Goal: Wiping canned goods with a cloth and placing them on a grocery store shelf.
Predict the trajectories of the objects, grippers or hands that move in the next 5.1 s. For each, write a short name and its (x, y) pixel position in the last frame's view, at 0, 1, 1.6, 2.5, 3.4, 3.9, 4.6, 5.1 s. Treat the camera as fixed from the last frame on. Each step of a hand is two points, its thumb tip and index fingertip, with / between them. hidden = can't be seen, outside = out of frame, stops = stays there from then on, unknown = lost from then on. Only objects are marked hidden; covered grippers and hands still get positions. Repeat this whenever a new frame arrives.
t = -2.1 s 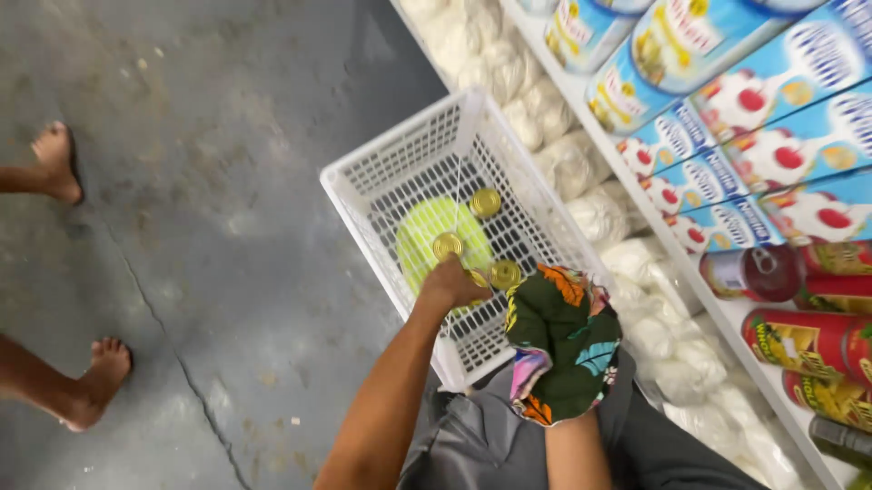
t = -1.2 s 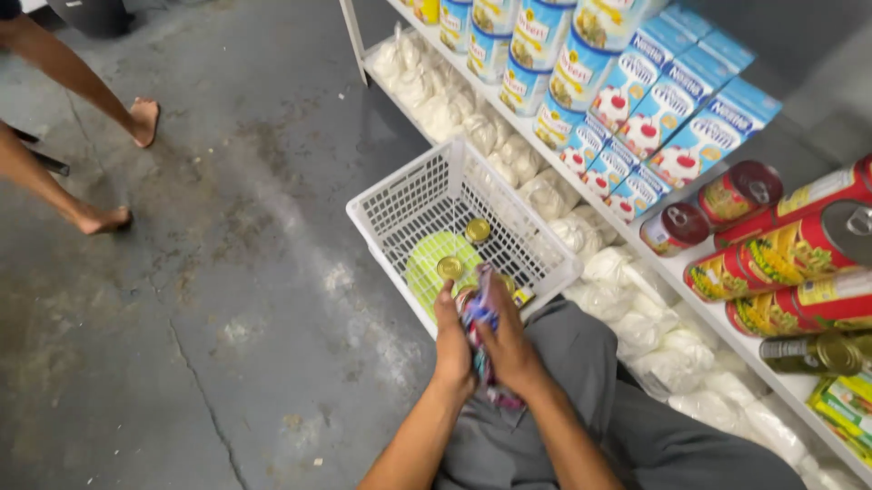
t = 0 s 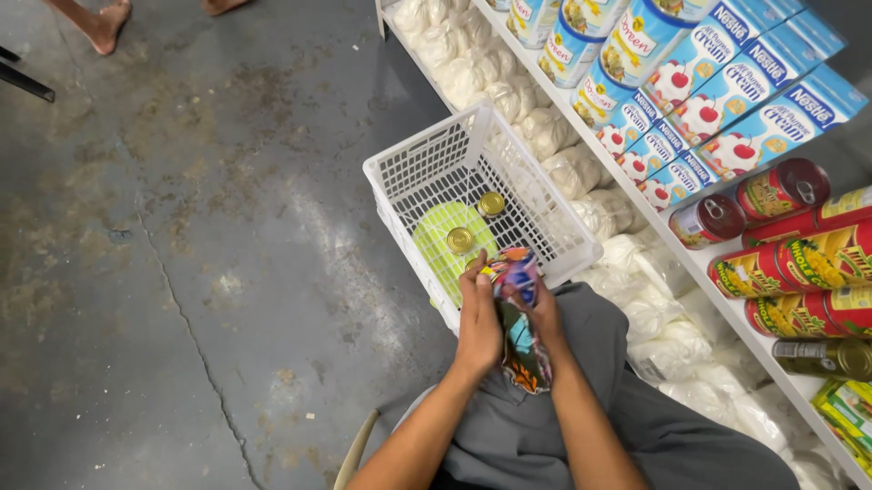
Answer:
colorful floral cloth: (522, 320) (540, 322) (545, 283) (554, 321) (549, 289) (556, 281) (527, 310) (527, 325)
small gold can with printed label: (492, 278) (508, 280) (452, 235) (445, 283) stops
small gold can with printed label: (474, 269) (474, 269) (474, 269) hidden (472, 293) (483, 296) (512, 306) (517, 309)
left hand: (473, 275)/(482, 259) (521, 288)/(502, 238) (453, 252)/(440, 228) (480, 258)/(485, 249) (472, 295)/(471, 296) (475, 295)/(475, 287) (500, 274)/(518, 259) (533, 305)/(506, 277)
right hand: (513, 288)/(517, 271) (533, 280)/(529, 282) (567, 250)/(550, 250) (594, 312)/(577, 308) (579, 254)/(555, 242) (581, 249)/(557, 239) (531, 281)/(533, 261) (542, 308)/(520, 316)

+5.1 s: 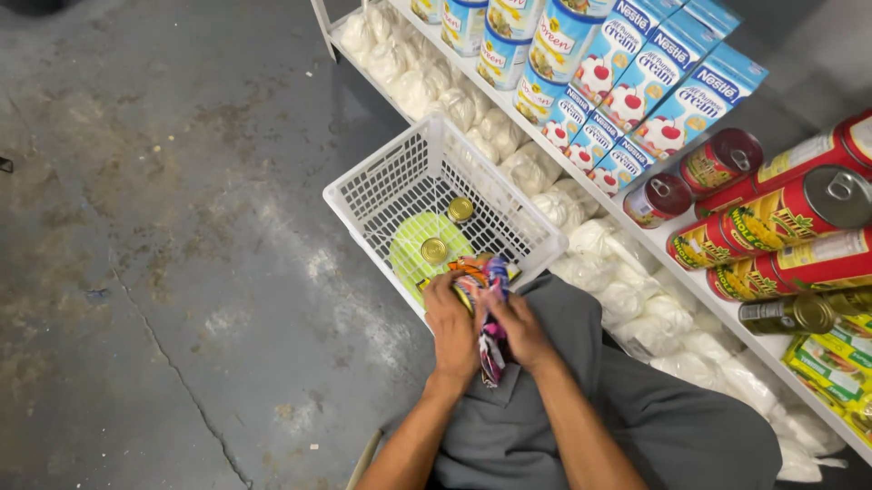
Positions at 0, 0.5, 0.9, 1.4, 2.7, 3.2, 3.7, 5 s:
colorful floral cloth: (489, 313) (513, 303) (481, 320) (536, 316) (502, 287) (547, 305) (531, 295) (501, 323)
small gold can with printed label: (469, 297) (473, 301) hidden hidden (463, 246) (449, 269) hidden hidden
small gold can with white and red label: (473, 265) (473, 265) (473, 265) (473, 265) (473, 265) (473, 265) (473, 265) (481, 286)
left hand: (484, 293)/(457, 270) (495, 298)/(476, 279) (448, 281)/(475, 267) (539, 339)/(532, 295) (448, 237)/(461, 247) (460, 274)/(446, 269) (446, 298)/(446, 287) (490, 308)/(476, 261)
right hand: (499, 295)/(483, 306) (509, 281)/(504, 280) (497, 315)/(481, 278) (533, 284)/(518, 261) (535, 258)/(518, 250) (565, 257)/(544, 247) (542, 254)/(519, 243) (492, 285)/(477, 279)

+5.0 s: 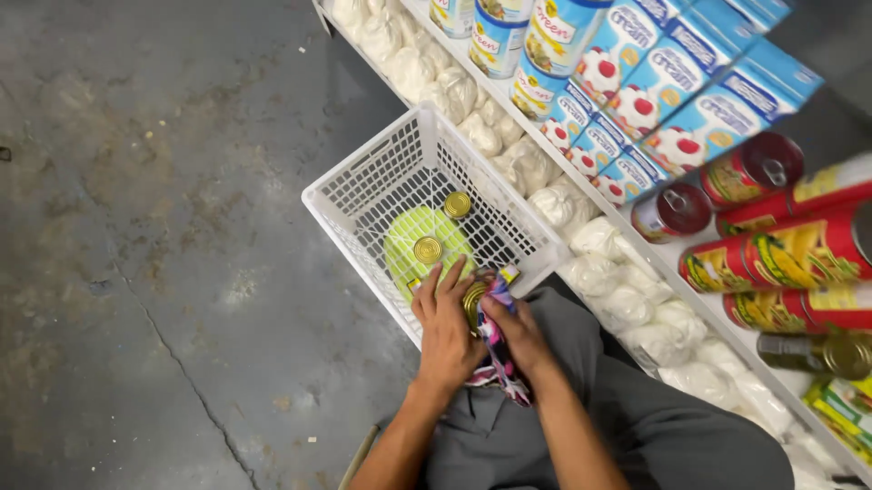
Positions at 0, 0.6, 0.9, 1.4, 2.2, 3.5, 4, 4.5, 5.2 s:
colorful floral cloth: (500, 340) (509, 349) (513, 329) (485, 346) (488, 346) (500, 342) (524, 345) (533, 337) (520, 339)
small gold can with white and red label: (477, 302) (479, 336) (479, 330) (471, 329) (460, 326) (464, 320) (499, 323) (493, 333) (493, 319)
left hand: (487, 326)/(469, 278) (501, 354)/(481, 292) (498, 353)/(473, 293) (448, 296)/(480, 322) (477, 333)/(458, 294) (486, 328)/(461, 297) (503, 361)/(483, 299) (505, 358)/(475, 295) (501, 331)/(481, 297)
right hand: (490, 301)/(476, 290) (496, 297)/(479, 295) (506, 286)/(492, 281) (462, 336)/(473, 306) (471, 336)/(481, 300) (474, 323)/(494, 283) (519, 314)/(503, 299) (543, 307)/(529, 292) (543, 297)/(515, 270)

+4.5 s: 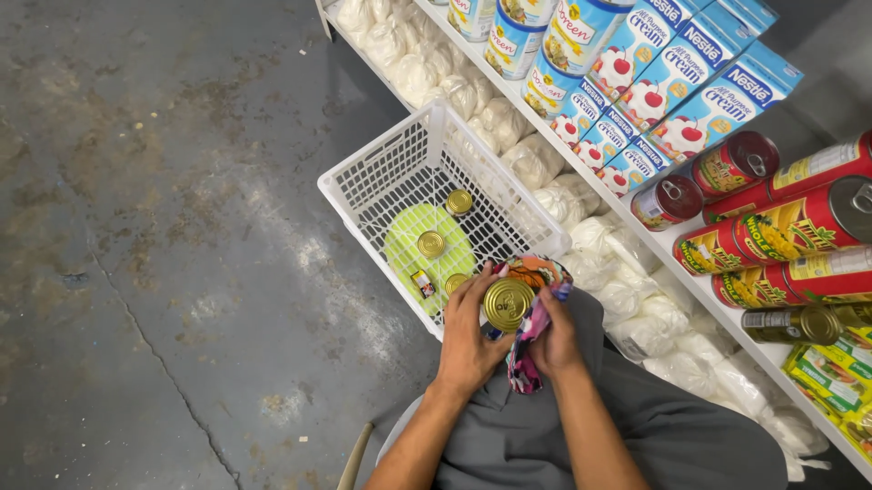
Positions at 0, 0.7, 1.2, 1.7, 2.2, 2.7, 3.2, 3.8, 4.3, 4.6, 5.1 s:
colorful floral cloth: (535, 320) (529, 315) (554, 335) (475, 279) (510, 296) (526, 297) (529, 299) (474, 279) (489, 284) (494, 288) (486, 292)
small gold can with white and red label: (508, 304) (505, 297) (470, 294) (448, 259) (436, 238) (450, 243) (464, 248) stops
small can with yellow and blue label: (493, 270) (493, 270) (493, 270) (493, 270) (493, 270) (493, 270) (484, 270) (464, 260) (462, 274) (468, 283) (462, 284)
left hand: (516, 333)/(490, 270) (511, 308)/(490, 280) (479, 305)/(480, 295) (464, 280)/(429, 243) (453, 238)/(425, 241) (453, 286)/(453, 254) (488, 282)/(489, 256) (452, 255)/(476, 271) (477, 279)/(482, 271) (482, 297)/(474, 270) (475, 295)/(474, 283)
right hand: (546, 290)/(532, 278) (552, 275)/(523, 252) (611, 298)/(581, 274) (455, 262)/(458, 239) (564, 249)/(529, 239) (575, 247)/(536, 229) (577, 253)/(539, 233) (455, 276)/(467, 238) (473, 294)/(487, 262) (478, 302)/(481, 270) (469, 319)/(478, 265)

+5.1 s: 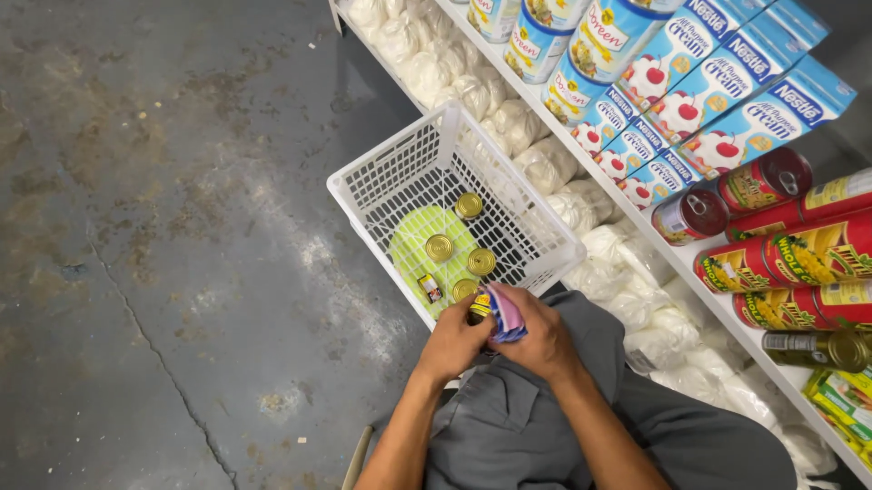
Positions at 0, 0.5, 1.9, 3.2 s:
colorful floral cloth: (505, 314) (492, 306) (534, 322) (505, 320)
small can with yellow and blue label: (481, 305) (473, 300) (515, 309) hidden
left hand: (492, 315)/(490, 301) (472, 291)/(474, 280) (522, 307)/(520, 280) (492, 296)/(493, 298)
right hand: (486, 341)/(498, 286) (482, 329)/(494, 275) (516, 317)/(529, 291) (508, 312)/(502, 278)

